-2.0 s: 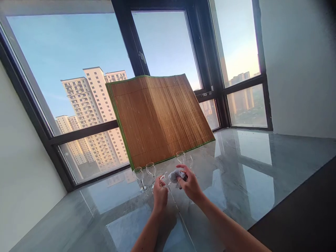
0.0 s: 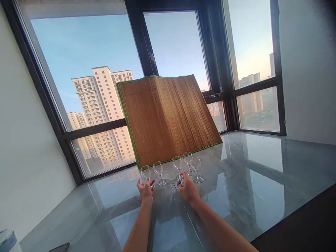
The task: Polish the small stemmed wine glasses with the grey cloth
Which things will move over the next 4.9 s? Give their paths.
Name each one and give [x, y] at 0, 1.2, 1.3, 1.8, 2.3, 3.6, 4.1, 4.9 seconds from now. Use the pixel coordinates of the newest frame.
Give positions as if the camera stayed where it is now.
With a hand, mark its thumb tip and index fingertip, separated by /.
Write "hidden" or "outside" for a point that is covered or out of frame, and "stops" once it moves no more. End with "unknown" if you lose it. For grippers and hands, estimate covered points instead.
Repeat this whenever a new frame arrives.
grey cloth: [182, 180] [180, 176] [179, 176] [180, 174] [177, 176] [175, 180] [171, 186] [176, 180]
right hand: [181, 184]/[179, 176] [179, 177]/[181, 166] [179, 178]/[179, 167] [180, 175]/[182, 163] [180, 180]/[181, 163] [172, 190]/[171, 169] [173, 196]/[168, 176] [175, 182]/[173, 170]

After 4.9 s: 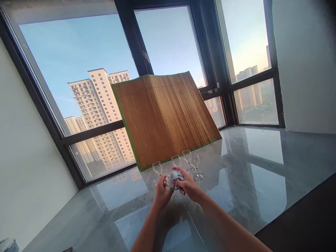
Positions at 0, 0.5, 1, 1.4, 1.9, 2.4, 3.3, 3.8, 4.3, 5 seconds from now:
grey cloth: [175, 179] [182, 170] [175, 185] [177, 178] [179, 178] [171, 206] [181, 206] [182, 202] [182, 199] [173, 184]
small stemmed wine glass: [168, 182] [160, 176] [157, 176] [160, 178] [167, 181] [168, 179] [177, 174] [182, 167] stops
small stemmed wine glass: [158, 171] [158, 171] [158, 171] [158, 171] [158, 171] [158, 171] [158, 171] [158, 171] [158, 171] [164, 176]
left hand: [175, 184]/[172, 180] [166, 181]/[163, 177] [159, 178]/[160, 175] [165, 181]/[161, 175] [173, 189]/[169, 176] [153, 187]/[155, 183] [161, 191]/[167, 183] [161, 186]/[163, 183] [161, 181]/[153, 174] [165, 181]/[163, 178]
right hand: [174, 181]/[173, 169] [179, 171]/[181, 163] [174, 187]/[174, 175] [177, 179]/[176, 169] [180, 182]/[177, 176] [173, 203]/[164, 196] [178, 194]/[179, 193] unknown

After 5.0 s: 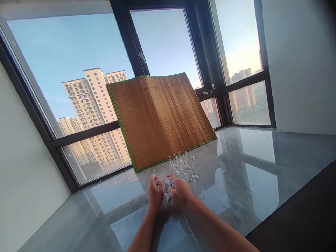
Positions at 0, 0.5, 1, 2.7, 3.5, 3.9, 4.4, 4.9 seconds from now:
grey cloth: [169, 185] [171, 176] [169, 177] [203, 207] [208, 192] [220, 188] [219, 177] hidden
small stemmed wine glass: [159, 178] [166, 182] [163, 180] [181, 178] [187, 184] stops
left hand: [161, 182]/[159, 180] [162, 187]/[167, 186] [157, 185]/[161, 180] [186, 187]/[184, 185] [191, 187]/[188, 180] [184, 189]/[183, 181] [171, 183]/[172, 178] [181, 192]/[177, 177]
right hand: [171, 188]/[167, 178] [175, 178]/[172, 167] [169, 181]/[168, 169] [207, 211]/[203, 176] [213, 198]/[203, 163] [228, 198]/[213, 167] [219, 180]/[207, 164] [217, 171]/[210, 160]

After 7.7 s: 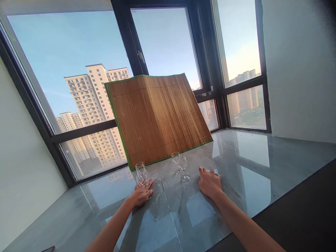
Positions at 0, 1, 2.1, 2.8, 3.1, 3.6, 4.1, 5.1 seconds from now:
small stemmed wine glass: [142, 178] [133, 182] stops
small stemmed wine glass: [143, 185] [133, 192] [135, 193] stops
small stemmed wine glass: [141, 172] [135, 177] stops
small stemmed wine glass: [177, 162] [177, 162] [177, 162] [178, 160] [170, 164] [156, 168] [150, 169] [148, 171]
small stemmed wine glass: [183, 169] [183, 169] [183, 169] [183, 166] [173, 169] [156, 174] [152, 175] [151, 177]
left hand: [152, 191]/[154, 181] [142, 200]/[144, 188] [184, 179]/[182, 174] [188, 172]/[184, 167] [176, 176]/[178, 174] [162, 180]/[163, 175] [157, 181]/[157, 175] unknown

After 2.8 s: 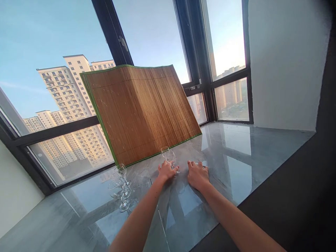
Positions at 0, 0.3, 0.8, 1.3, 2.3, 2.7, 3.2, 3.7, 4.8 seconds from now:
grey cloth: [204, 165] [204, 165] [204, 165] [204, 165] [204, 165] [204, 165] [200, 169] [191, 164] [153, 164]
small stemmed wine glass: [121, 197] [121, 197] [121, 197] [121, 197] [121, 197] [121, 197] [121, 197] [129, 191] [157, 173]
small stemmed wine glass: [166, 156] [158, 161] [143, 166] [138, 168] [135, 170] stops
small stemmed wine glass: [172, 162] [161, 166] [144, 172] [140, 173] [138, 176] stops
left hand: [177, 167]/[173, 162] [165, 172]/[167, 170] [151, 178]/[152, 172] [146, 179]/[146, 172] unknown
right hand: [191, 171]/[188, 163] [191, 172]/[188, 163] [191, 172]/[188, 164] [192, 172]/[188, 164] [192, 172]/[189, 165] [192, 171]/[188, 163] [191, 171]/[192, 160] [192, 166]/[190, 155] [154, 166]/[150, 156]

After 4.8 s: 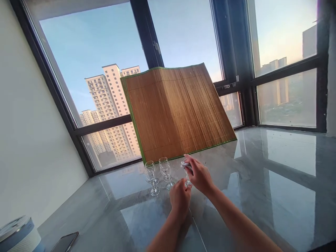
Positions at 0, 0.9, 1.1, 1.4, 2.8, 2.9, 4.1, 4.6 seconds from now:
grey cloth: [186, 165] [196, 164] [193, 167] [191, 169] [191, 176] [192, 176] [193, 176] [196, 175]
small stemmed wine glass: [187, 175] [190, 176] [189, 177] [185, 178] [188, 179] [189, 179] [192, 172] [194, 164]
left hand: [187, 187]/[188, 184] [186, 186]/[187, 180] [185, 185]/[186, 181] [181, 186]/[183, 182] [184, 187]/[187, 183] [185, 189]/[188, 184] [179, 184]/[179, 177] [171, 182]/[162, 178]
right hand: [187, 168]/[183, 157] [195, 165]/[197, 158] [195, 164]/[192, 163] [193, 173]/[188, 163] [196, 167]/[190, 161] [197, 166]/[193, 162] [189, 173]/[191, 166] [195, 167]/[195, 163]

